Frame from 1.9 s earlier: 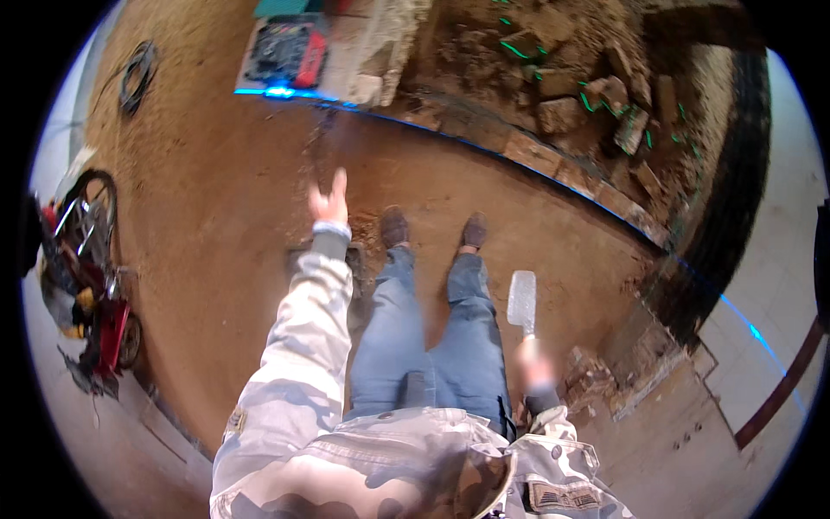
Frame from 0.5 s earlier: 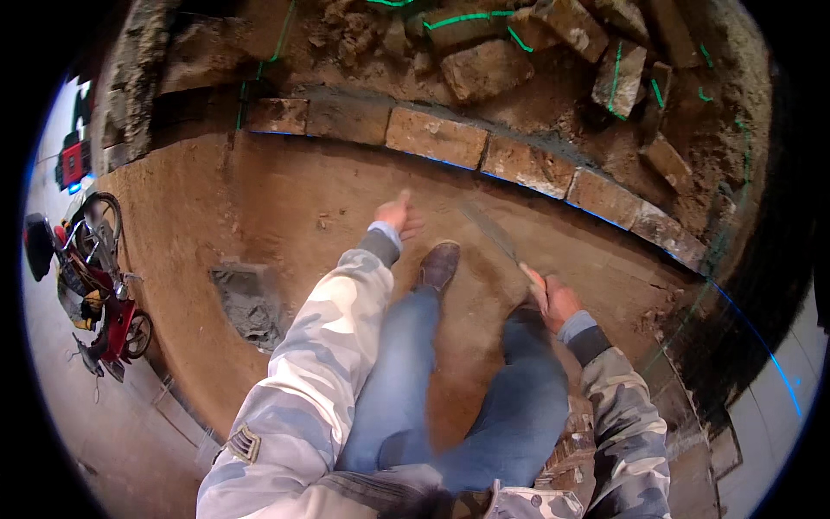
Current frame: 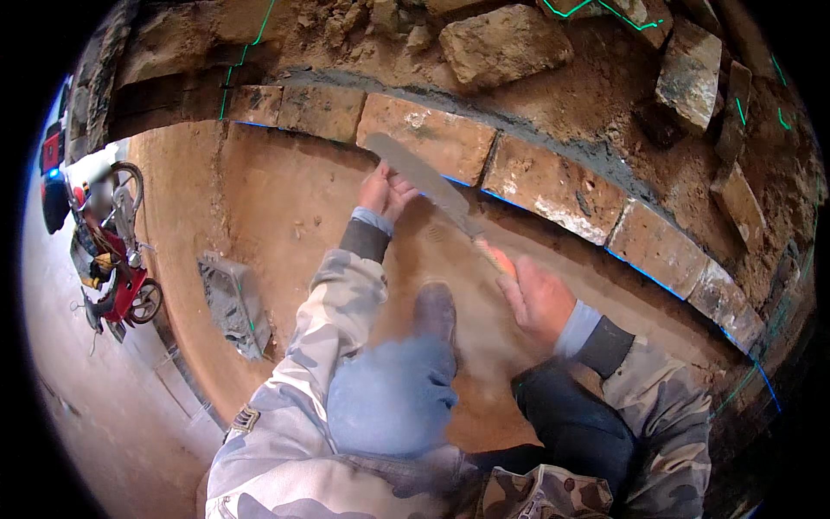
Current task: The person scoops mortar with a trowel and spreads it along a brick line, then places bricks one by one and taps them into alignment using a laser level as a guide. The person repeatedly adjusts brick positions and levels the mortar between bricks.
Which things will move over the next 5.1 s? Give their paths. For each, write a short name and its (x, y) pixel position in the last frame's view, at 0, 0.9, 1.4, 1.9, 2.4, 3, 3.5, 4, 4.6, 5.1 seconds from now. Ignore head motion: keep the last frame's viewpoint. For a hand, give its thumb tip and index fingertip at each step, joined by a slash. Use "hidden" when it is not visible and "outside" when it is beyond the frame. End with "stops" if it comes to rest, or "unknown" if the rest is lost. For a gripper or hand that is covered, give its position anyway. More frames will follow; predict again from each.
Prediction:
steel brick trowel with wooden handle: (447, 201) (437, 182) (445, 165) (454, 159) (455, 154) (582, 255) (546, 209) (547, 207) (537, 200) (602, 272)
left hand: (380, 155)/(401, 159) (391, 143)/(416, 151) (392, 141)/(418, 147) (395, 142)/(420, 148) (396, 141)/(418, 147) (492, 178)/(506, 114) (491, 181)/(522, 126) (488, 183)/(520, 126) (484, 183)/(515, 123) (484, 151)/(497, 86)
right hand: (499, 289)/(516, 278) (483, 243)/(503, 240) (488, 215)/(500, 216) (493, 206)/(511, 213) (499, 202)/(518, 206) (598, 321)/(602, 308) (564, 276)/(572, 268) (562, 271)/(571, 265) (556, 270)/(562, 264) (605, 348)/(612, 325)

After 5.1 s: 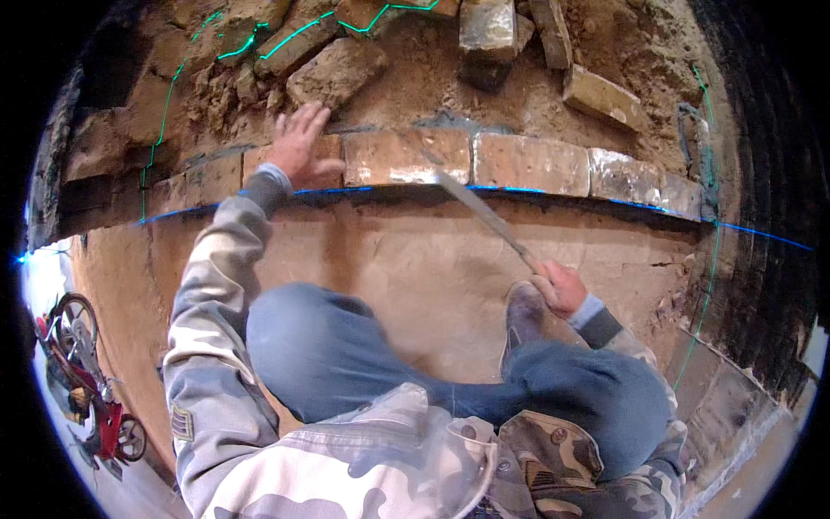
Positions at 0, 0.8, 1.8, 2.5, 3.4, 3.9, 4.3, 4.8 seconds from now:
steel brick trowel with wooden handle: (488, 217) (531, 211) (533, 184) (533, 194) (603, 203) (585, 205) (598, 232) (659, 210)
left hand: (336, 164)/(325, 107) (470, 197)/(478, 132) (470, 193)/(477, 132) (468, 192)/(478, 131) (576, 199)/(583, 142) (578, 201)/(585, 164) (572, 278)/(580, 261) (570, 196)/(575, 213)
right hand: (534, 283)/(527, 259) (542, 262)/(544, 257) (548, 237)/(552, 231) (553, 252)/(552, 250) (594, 259)/(584, 261) (583, 262)/(577, 268) (595, 287)/(585, 293) (655, 265)/(641, 274)

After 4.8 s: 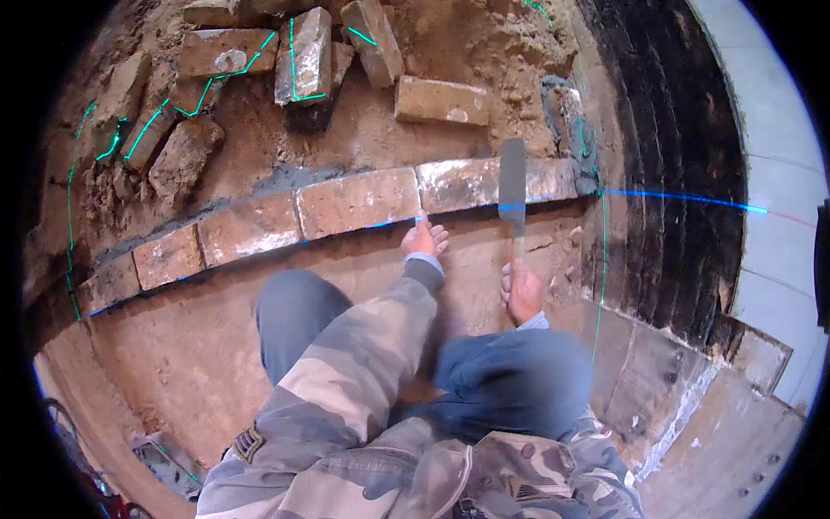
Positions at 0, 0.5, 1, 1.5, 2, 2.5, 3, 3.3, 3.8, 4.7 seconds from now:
steel brick trowel with wooden handle: (515, 205) (455, 184) (456, 188) (430, 189) (430, 187) (432, 185) (419, 182) (395, 198) (396, 198) (556, 262)
left hand: (418, 211)/(430, 224) (415, 198)/(423, 205) (417, 200)/(427, 198) (408, 204)/(419, 201) (408, 203)/(420, 202) (412, 203)/(423, 204) (369, 209)/(384, 217) (367, 206)/(375, 214) (366, 207)/(373, 213) (493, 222)/(506, 194)
right hand: (517, 263)/(504, 274) (470, 241)/(463, 251) (474, 245)/(469, 248) (454, 237)/(454, 238) (455, 235)/(455, 236) (456, 235)/(456, 237) (450, 235)/(451, 238) (430, 242)/(436, 241) (425, 241)/(429, 242) (551, 301)/(542, 304)

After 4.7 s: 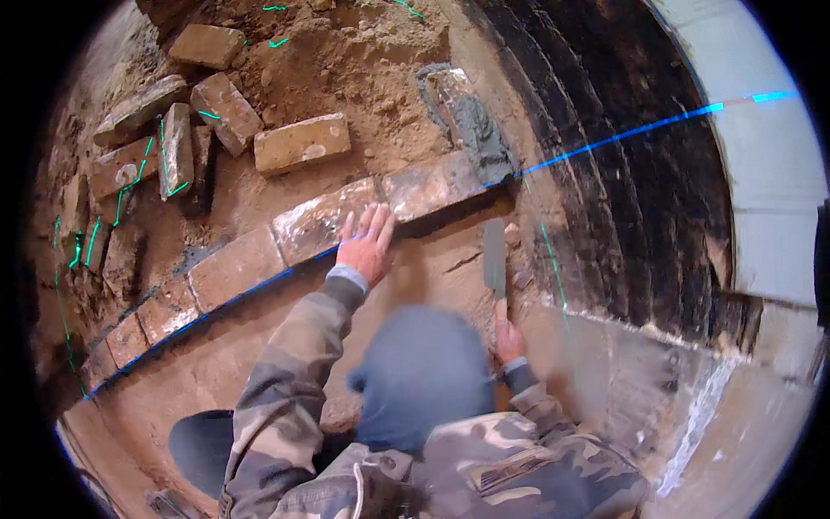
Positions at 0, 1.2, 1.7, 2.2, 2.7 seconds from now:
steel brick trowel with wooden handle: (497, 272) (488, 252) (484, 241) (483, 241) (477, 251)
right hand: (500, 319)/(492, 324) (507, 287)/(505, 304) (504, 274)/(502, 291) (505, 276)/(505, 296) (494, 282)/(494, 300)

